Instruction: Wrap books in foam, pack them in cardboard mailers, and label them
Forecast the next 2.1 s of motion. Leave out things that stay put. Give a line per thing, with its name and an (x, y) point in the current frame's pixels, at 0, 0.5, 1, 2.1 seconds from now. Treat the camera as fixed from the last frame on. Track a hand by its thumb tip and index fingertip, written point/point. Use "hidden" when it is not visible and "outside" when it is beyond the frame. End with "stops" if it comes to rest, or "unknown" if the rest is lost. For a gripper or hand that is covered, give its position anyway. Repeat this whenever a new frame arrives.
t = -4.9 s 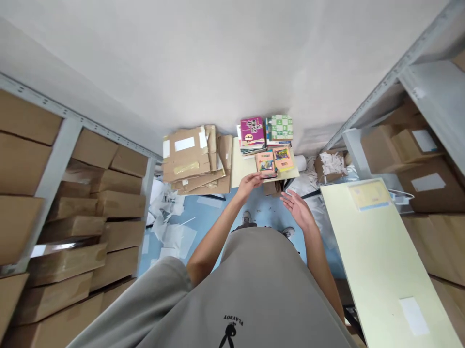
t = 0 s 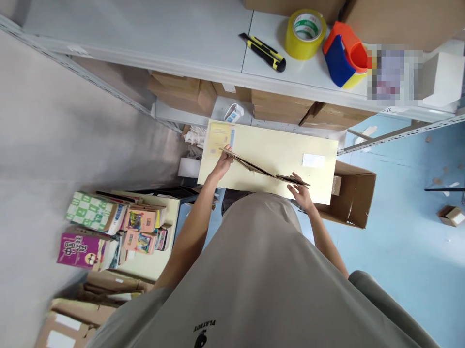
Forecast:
brown cardboard box with white labels: (263, 170) (268, 169) (268, 168) (275, 173)
left hand: (236, 158)/(235, 144) (239, 157)/(241, 153) (236, 158)/(239, 154) (257, 183)/(247, 147)
right hand: (287, 185)/(289, 173) (279, 184)/(278, 177) unknown

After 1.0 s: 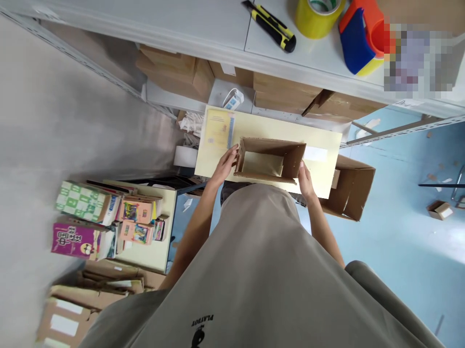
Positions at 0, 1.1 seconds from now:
left hand: (237, 150)/(240, 145) (258, 177)/(248, 138)

